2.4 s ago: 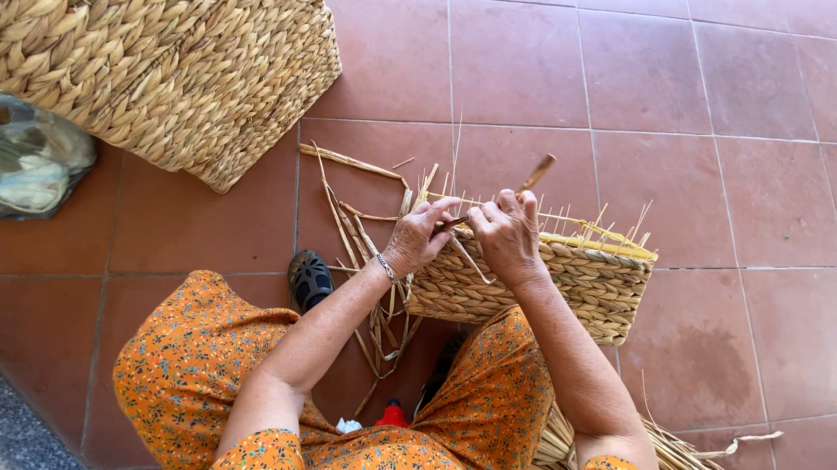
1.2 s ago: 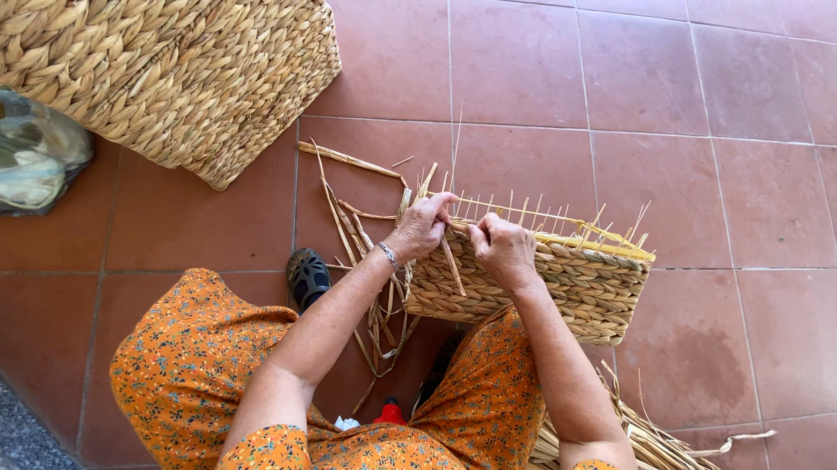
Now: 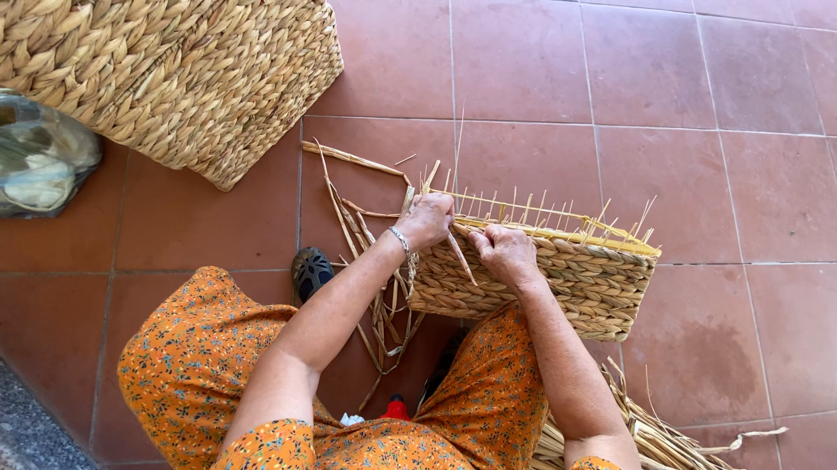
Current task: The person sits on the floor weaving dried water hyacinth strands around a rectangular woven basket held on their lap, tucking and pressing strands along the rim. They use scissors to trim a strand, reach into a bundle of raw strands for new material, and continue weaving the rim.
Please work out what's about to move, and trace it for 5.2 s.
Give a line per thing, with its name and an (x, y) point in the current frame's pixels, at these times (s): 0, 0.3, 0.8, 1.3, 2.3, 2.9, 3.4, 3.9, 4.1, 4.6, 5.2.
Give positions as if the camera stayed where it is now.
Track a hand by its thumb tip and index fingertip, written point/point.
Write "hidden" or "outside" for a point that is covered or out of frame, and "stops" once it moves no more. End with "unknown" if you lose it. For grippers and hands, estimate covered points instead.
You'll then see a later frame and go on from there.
rectangular woven basket with yellow rim: (534, 274) (534, 272) (531, 270) (528, 270) (529, 270) (525, 270) (525, 270) (519, 274) (509, 271) (475, 254) (466, 251)
short dark-tipped hyacinth strand: (468, 231) (474, 226) (476, 225) (477, 225) (495, 235) (489, 228) (490, 227) (488, 236) (486, 244) (449, 223) (439, 216)
left hand: (449, 216)/(446, 217) (449, 214)/(453, 213) (453, 218)/(465, 221) (460, 223)/(463, 218) (460, 218)/(465, 215) (462, 231)/(476, 225) (469, 228)/(474, 224) (465, 215)/(461, 209) (452, 224)/(452, 214) (415, 202)/(412, 198) (402, 194)/(401, 190)
right hand: (471, 235)/(484, 244) (473, 239)/(488, 238) (485, 225)/(494, 226) (485, 229)/(498, 234) (507, 247)/(520, 244) (508, 228)/(512, 230) (488, 227)/(513, 231) (494, 245)/(507, 254) (517, 265)/(525, 276) (587, 408)/(589, 410) (535, 409)/(546, 414)

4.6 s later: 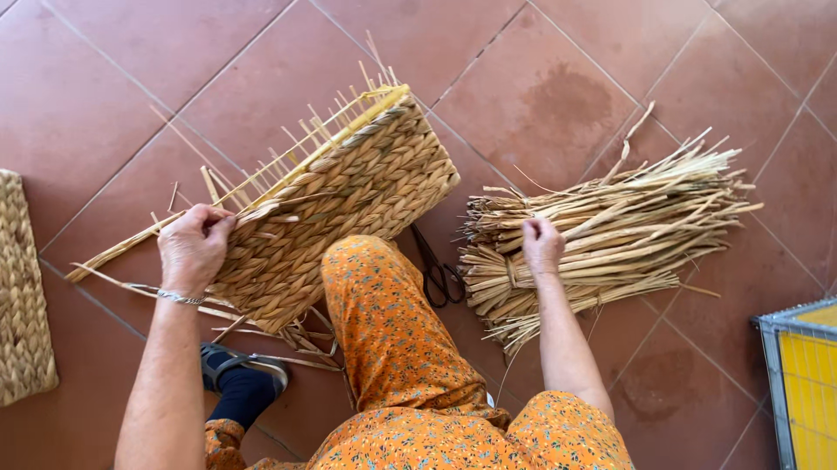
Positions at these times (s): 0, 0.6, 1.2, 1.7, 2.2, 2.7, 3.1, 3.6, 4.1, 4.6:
rectangular woven basket with yellow rim: (330, 202) (318, 208) (320, 211) (300, 216) (293, 215) (297, 205) (298, 200) stops
strand bundle with pale tie: (608, 198) (608, 198) (608, 198) (608, 198) (608, 198) (608, 198) (608, 198) (589, 198) (612, 168) (623, 158)
strand bundle with brown tie: (602, 255) (602, 255) (602, 255) (602, 255) (602, 255) (602, 255) (602, 255) (619, 240) (664, 202) (710, 198)
short dark-tipped hyacinth strand: (281, 202) (264, 207) (262, 211) (243, 216) (238, 213) (243, 202) (237, 198) (239, 196) (236, 197) (234, 202)
left hand: (231, 218)/(227, 216) (211, 225)/(207, 222) (208, 229)/(205, 228) (192, 233)/(190, 234) (184, 232)/(181, 232) (188, 225)/(184, 225) (184, 220)/(182, 219) (183, 218)/(179, 219) (181, 221)/(178, 218) (177, 227)/(175, 228)
right hand: (522, 219)/(524, 218) (490, 255)/(502, 249) (542, 230)/(542, 226) (524, 216)/(519, 205) (526, 207)/(523, 201) (473, 247)/(473, 234) (543, 268)/(546, 271) (491, 260)/(499, 268) (484, 208)/(508, 202) (528, 237)/(533, 240)

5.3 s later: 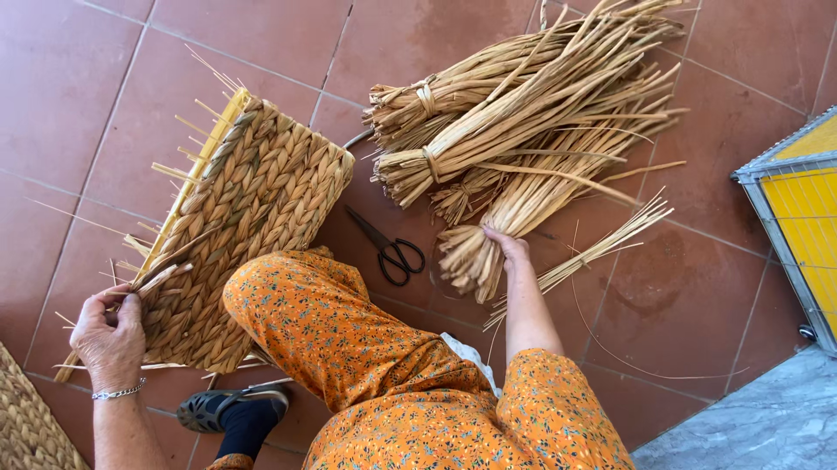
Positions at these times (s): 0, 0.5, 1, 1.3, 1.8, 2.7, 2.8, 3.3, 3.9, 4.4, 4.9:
loosely tied bundle of pale strands: (549, 183) (505, 172) (510, 165) (512, 164) (506, 160) (504, 149) (509, 140) (512, 141) (517, 162) (525, 178) (506, 164)
left hand: (132, 295)/(122, 292) (260, 247)/(256, 237) (448, 217)/(436, 209) (435, 211)/(430, 209) (434, 224)/(446, 206) (434, 217)/(435, 209) (432, 216)/(435, 205) (426, 200)/(424, 206) (403, 207)/(406, 199) (395, 209)/(393, 199) (356, 216)/(356, 209)
right hand: (484, 221)/(493, 225) (456, 212)/(464, 192) (433, 235)/(454, 207) (441, 233)/(457, 208) (451, 224)/(464, 201) (439, 227)/(453, 202) (441, 224)/(455, 199) (443, 221)/(458, 195) (447, 206)/(455, 178) (446, 212)/(450, 215) (517, 157)/(520, 162)

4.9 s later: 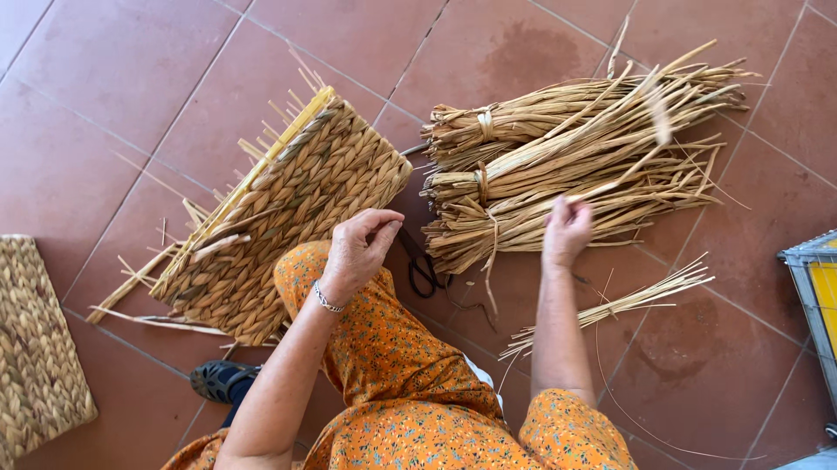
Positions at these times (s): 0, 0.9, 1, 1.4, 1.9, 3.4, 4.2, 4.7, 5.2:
rectangular woven basket with yellow rim: (288, 213) (288, 213) (288, 213) (312, 202) (310, 202) (312, 202) stops
long tan hyacinth strand: (621, 176) (414, 185) (397, 182) (375, 152) (357, 155) (304, 205) (329, 212) (327, 214) (358, 219)
left hand: (399, 223)/(400, 215) (323, 228)/(320, 223) (313, 232)/(306, 224) (258, 211)/(250, 203) (268, 231)/(265, 229) (269, 205)/(262, 201) (278, 209)/(271, 210) (277, 212)/(274, 213) (257, 213)/(258, 211)
right hand: (560, 196)/(562, 201) (335, 221)/(325, 211) (319, 224)/(312, 215) (283, 189)/(284, 184) (268, 213)/(273, 203) (274, 205)/(267, 200) (283, 193)/(280, 186) (280, 196)/(293, 189) (389, 150)/(390, 152)

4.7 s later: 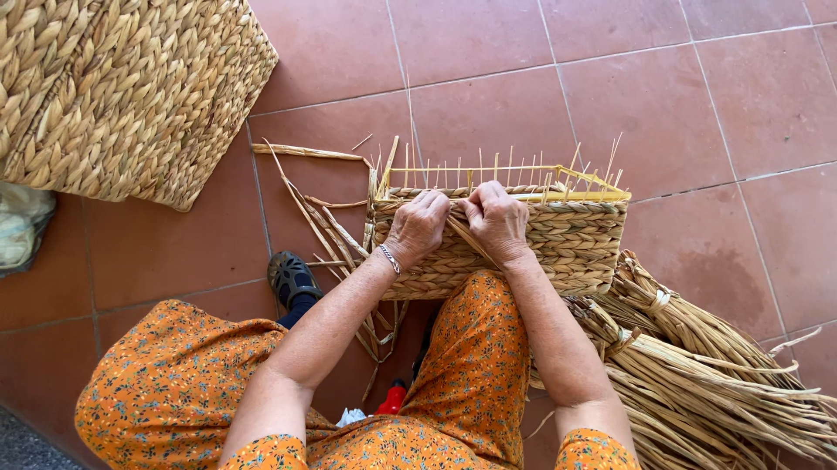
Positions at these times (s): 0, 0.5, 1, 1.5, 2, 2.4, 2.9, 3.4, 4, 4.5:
rectangular woven basket with yellow rim: (497, 240) (478, 235) (466, 231) (463, 231) (470, 229) (468, 229) (472, 230) (487, 236) (495, 241) (493, 238)
long tan hyacinth strand: (477, 245) (487, 268) (458, 266) (460, 263) (463, 260) (458, 259) (463, 261) (490, 266) (477, 250) (466, 234)
long tan hyacinth strand: hidden hidden hidden hidden hidden hidden hidden (593, 286) (549, 248) (558, 262)
left hand: (444, 208)/(443, 207) (427, 193)/(429, 192) (399, 183)/(393, 177) (398, 187)/(395, 180) (403, 191)/(406, 179) (399, 189)/(403, 181) (405, 190)/(407, 183) (428, 201)/(426, 201) (435, 216)/(439, 213) (442, 192)/(448, 176)
right hand: (461, 202)/(475, 206) (566, 250)/(564, 252) (575, 373)/(579, 374) (582, 354)/(585, 351) (621, 329)/(619, 328) (554, 356)/(559, 349) (563, 341)/(563, 336) (523, 241)/(520, 235) (450, 205)/(458, 202) (468, 213)/(474, 209)

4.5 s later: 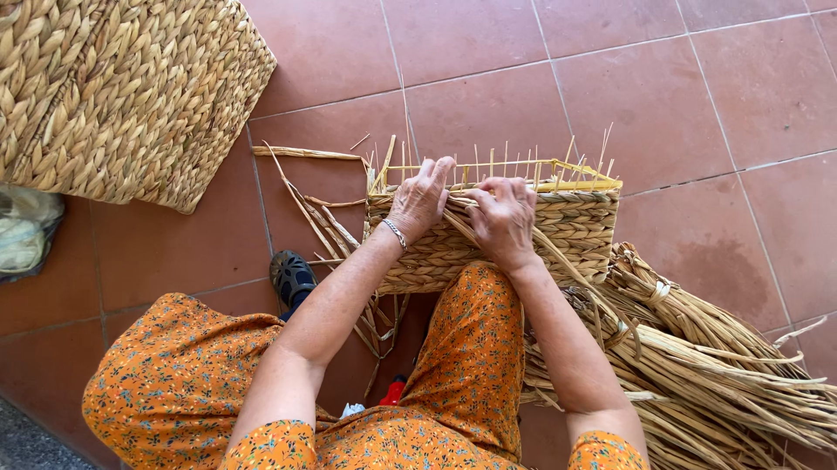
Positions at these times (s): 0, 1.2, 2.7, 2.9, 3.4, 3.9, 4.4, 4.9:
long tan hyacinth strand: (464, 230) (507, 248) (547, 221) (569, 231) (582, 213) (584, 213) (567, 239) (552, 224)
long tan hyacinth strand: (556, 255) (500, 236) (481, 225) (489, 216) (582, 248) (583, 235) (495, 220) (536, 247)
left hand: (439, 189)/(445, 173) (465, 205)/(459, 198) (464, 183)/(467, 183) (466, 187)/(480, 190) (468, 202)/(473, 196) (471, 204)/(473, 200) (472, 185)/(468, 177) (470, 196)/(470, 190)
right hand: (465, 208)/(471, 204) (476, 190)/(478, 188) (485, 236)/(495, 227) (498, 223)/(505, 216) (501, 188)/(506, 184) (487, 190)/(508, 192) (499, 207)/(512, 206) (577, 284)/(587, 280)

